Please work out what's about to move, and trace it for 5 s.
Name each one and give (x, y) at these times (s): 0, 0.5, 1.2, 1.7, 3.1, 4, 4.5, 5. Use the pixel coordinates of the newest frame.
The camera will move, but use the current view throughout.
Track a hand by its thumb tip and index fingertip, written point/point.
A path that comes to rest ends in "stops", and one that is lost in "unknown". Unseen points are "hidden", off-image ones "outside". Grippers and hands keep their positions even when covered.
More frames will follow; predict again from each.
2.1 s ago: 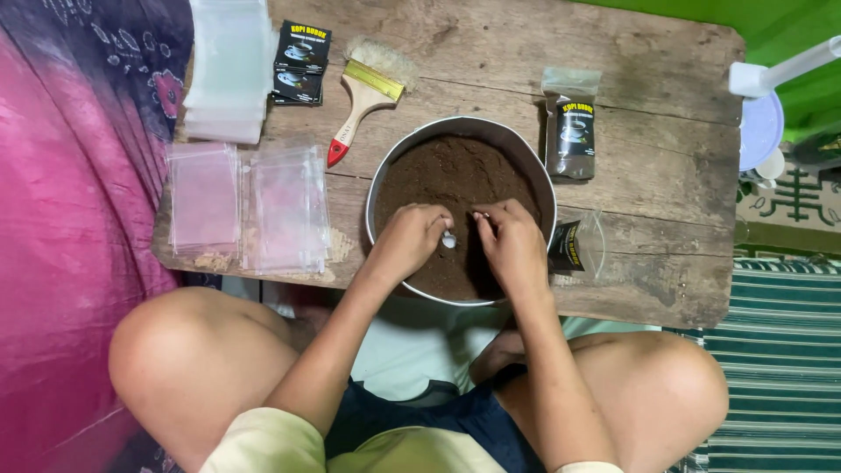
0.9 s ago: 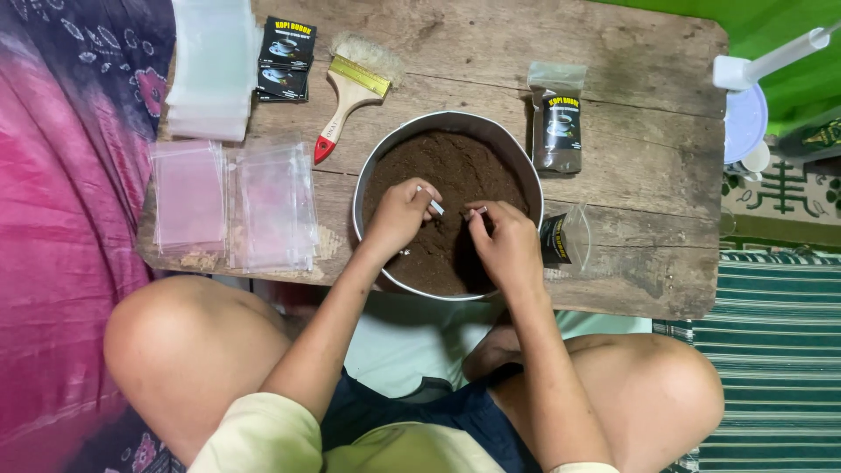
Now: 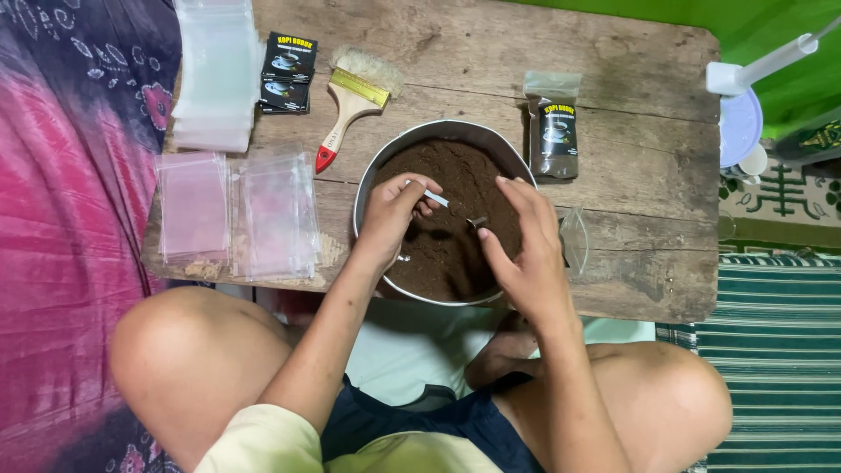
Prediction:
small white measuring spoon: (438, 198) (498, 204) (544, 238) (500, 204) (479, 199) (474, 198) (462, 194) (453, 219)
open clear zip pouch with black label: (573, 242) (573, 242) (548, 247) (560, 240) stops
left hand: (421, 183)/(437, 186) (480, 187)/(497, 192) (539, 246)/(546, 245) (485, 189)/(501, 198) (466, 187)/(479, 194) (461, 185)/(476, 191) (450, 182)/(463, 188) (420, 202)/(424, 204)
right hand: (483, 232)/(497, 182) (546, 295)/(590, 201) (507, 255)/(533, 220) (509, 265)/(582, 198) (517, 256)/(581, 199) (519, 254)/(571, 193) (579, 247)/(605, 180) (472, 227)/(468, 199)

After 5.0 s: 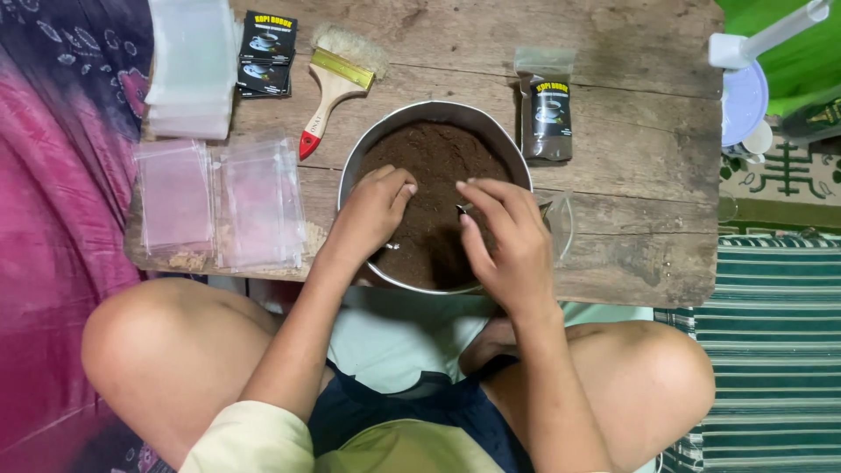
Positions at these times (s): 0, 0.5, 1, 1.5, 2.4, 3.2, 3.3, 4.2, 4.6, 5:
small white measuring spoon: (445, 206) (438, 231) (426, 169) (424, 171) (420, 175) (474, 181) (490, 187) (554, 221) (511, 182) (491, 174)
small metal scoop: (463, 209) (465, 196) (449, 178) (462, 202) (458, 207) stops
left hand: (411, 189)/(415, 191) (433, 225)/(441, 228) (422, 183)/(430, 182) (417, 195)/(425, 203) (402, 162)/(418, 165) (453, 165)/(470, 170) (472, 170)/(488, 175) (541, 227)/(551, 225) (491, 168)/(510, 175) (474, 161)/(490, 169)
right hand: (463, 215)/(458, 186) (463, 201)/(461, 192) (456, 185)/(450, 178) (464, 207)/(465, 205) (451, 216)/(473, 159) (512, 256)/(588, 190) (517, 242)/(585, 188) (515, 231)/(542, 200) (510, 241)/(574, 191) (509, 239)/(571, 186)

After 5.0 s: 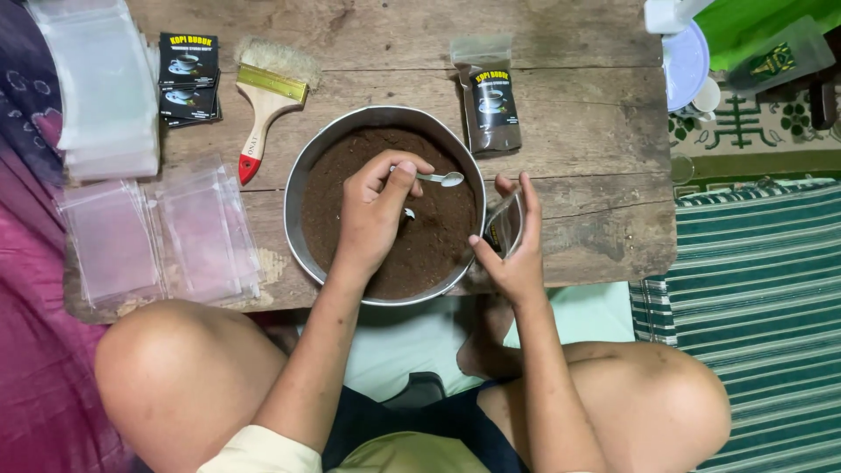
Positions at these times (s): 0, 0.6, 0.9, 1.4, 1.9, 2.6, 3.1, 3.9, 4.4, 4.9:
small white measuring spoon: (435, 177) (418, 185) (403, 187) (399, 190) (389, 191) (390, 223) (385, 214) (383, 200) (376, 196) (368, 191)
small metal scoop: (409, 213) (409, 213) (409, 213) (409, 213) (409, 213) (409, 213) (424, 186) (399, 188) (411, 198) (419, 191)
left hand: (414, 167)/(433, 173) (399, 176)/(417, 180) (384, 179)/(404, 182) (381, 183)/(400, 186) (370, 183)/(390, 186) (388, 227)/(397, 224) (376, 209)/(389, 209) (378, 206)/(381, 206) (370, 203)/(380, 205) (357, 186)/(370, 183)
right hand: (471, 236)/(525, 174) (489, 224)/(516, 182) (480, 234)/(525, 173) (487, 235)/(513, 179) (471, 256)/(543, 168) (416, 229)/(399, 191) (418, 191)/(420, 189) (414, 206)/(401, 195) (409, 205)/(402, 192) (415, 197)/(400, 186)

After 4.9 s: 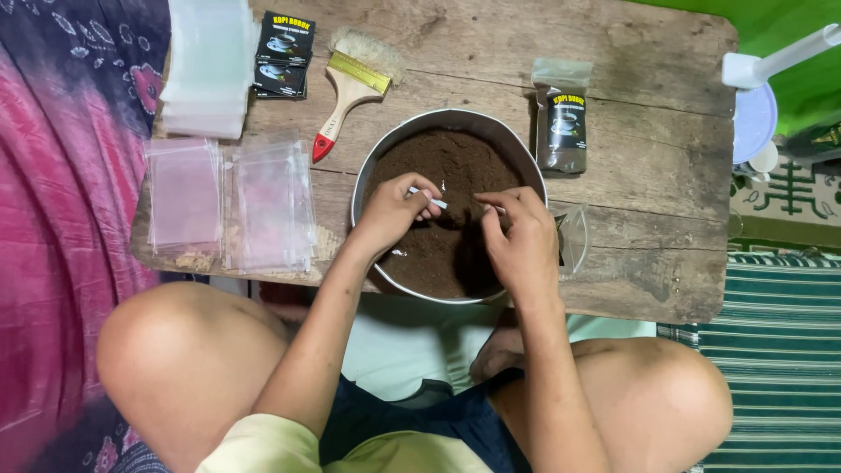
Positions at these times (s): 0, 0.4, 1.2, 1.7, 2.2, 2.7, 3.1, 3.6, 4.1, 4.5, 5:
small white measuring spoon: (435, 201) (430, 192) (466, 191) (530, 200) (551, 217) (582, 229) (492, 200) (447, 224) (444, 211) (443, 201) (441, 190)
small metal scoop: (491, 209) (481, 210) (487, 221) (487, 221) (487, 221) (487, 221) (487, 221) (487, 221) (476, 212) (475, 215) (461, 183)
left hand: (426, 195)/(438, 193) (418, 186)/(429, 184) (455, 181)/(468, 183) (516, 190)/(529, 192) (547, 211)/(562, 212) (557, 226)/(573, 230) (475, 198)/(492, 196) (438, 223)/(448, 222) (453, 246)/(452, 245) (430, 202)/(436, 200) (439, 197)/(439, 197)
right hand: (488, 214)/(476, 201) (476, 220)/(478, 196) (554, 278)/(615, 197) (519, 259)/(585, 184) (523, 243)/(569, 211) (528, 246)/(571, 202) (549, 267)/(609, 195) (489, 269)/(502, 239) (474, 218)/(473, 208) (478, 219)/(472, 215) (469, 195)/(459, 185)

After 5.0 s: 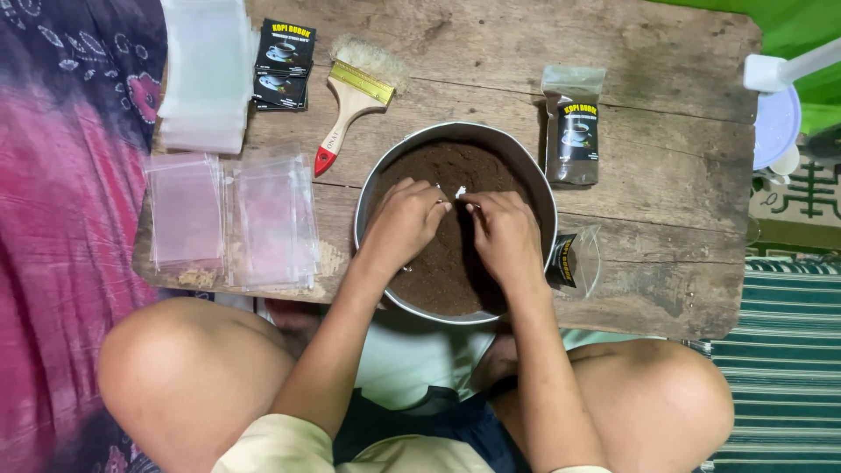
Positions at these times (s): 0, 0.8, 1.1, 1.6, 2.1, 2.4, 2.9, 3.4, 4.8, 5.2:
small white measuring spoon: (443, 202) hidden hidden hidden (434, 208) (430, 207) (424, 206) (423, 200) (488, 202) (524, 214)
small metal scoop: (464, 196) (476, 234) (482, 229) (472, 217) (478, 217) (472, 230) (481, 221) (475, 223) stops
open clear zip pouch with black label: (574, 260) (574, 260) (574, 260) (574, 260) (574, 260) (574, 260) (574, 260) (574, 260) (574, 260) (559, 251)
left hand: (442, 209)/(442, 209) (449, 243)/(446, 247) (429, 224)/(433, 223) (439, 218)/(446, 218) (427, 206)/(434, 213) (425, 217)/(434, 225) (412, 193)/(425, 196) (408, 187)/(421, 189) (475, 192)/(487, 193) (510, 201)/(522, 204)
right hand: (472, 208)/(462, 198) (477, 239)/(473, 241) (481, 235)/(474, 228) (474, 220)/(463, 209) (481, 220)/(469, 207) (470, 234)/(461, 225) (485, 225)/(470, 212) (472, 232)/(472, 201) (579, 297)/(621, 209) (520, 264)/(570, 203)

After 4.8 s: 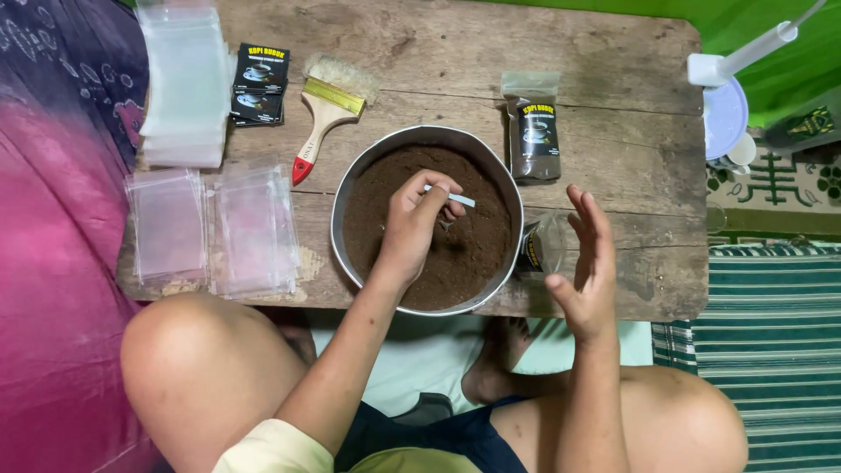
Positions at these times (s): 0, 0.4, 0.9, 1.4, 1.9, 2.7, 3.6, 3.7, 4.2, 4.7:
small white measuring spoon: (460, 198) (495, 207) (512, 221) (537, 249) (440, 195) (387, 206) (408, 211) (411, 209) (411, 201) (408, 202)
left hand: (447, 189)/(459, 190) (480, 195)/(492, 198) (504, 212)/(516, 214) (530, 239)/(533, 240) (429, 186)/(439, 191) (395, 209)/(400, 208) (401, 205)/(409, 205) (398, 201)/(407, 200) (397, 189)/(405, 187) (393, 189)/(401, 186)
right hand: (545, 280)/(583, 194) (498, 258)/(542, 196) (494, 250)/(528, 217) (498, 251)/(525, 207) (520, 262)/(585, 190) (442, 229)/(479, 175) (447, 226)/(439, 211) (449, 224)/(439, 208) (457, 224)/(452, 216) (459, 217)/(470, 187)

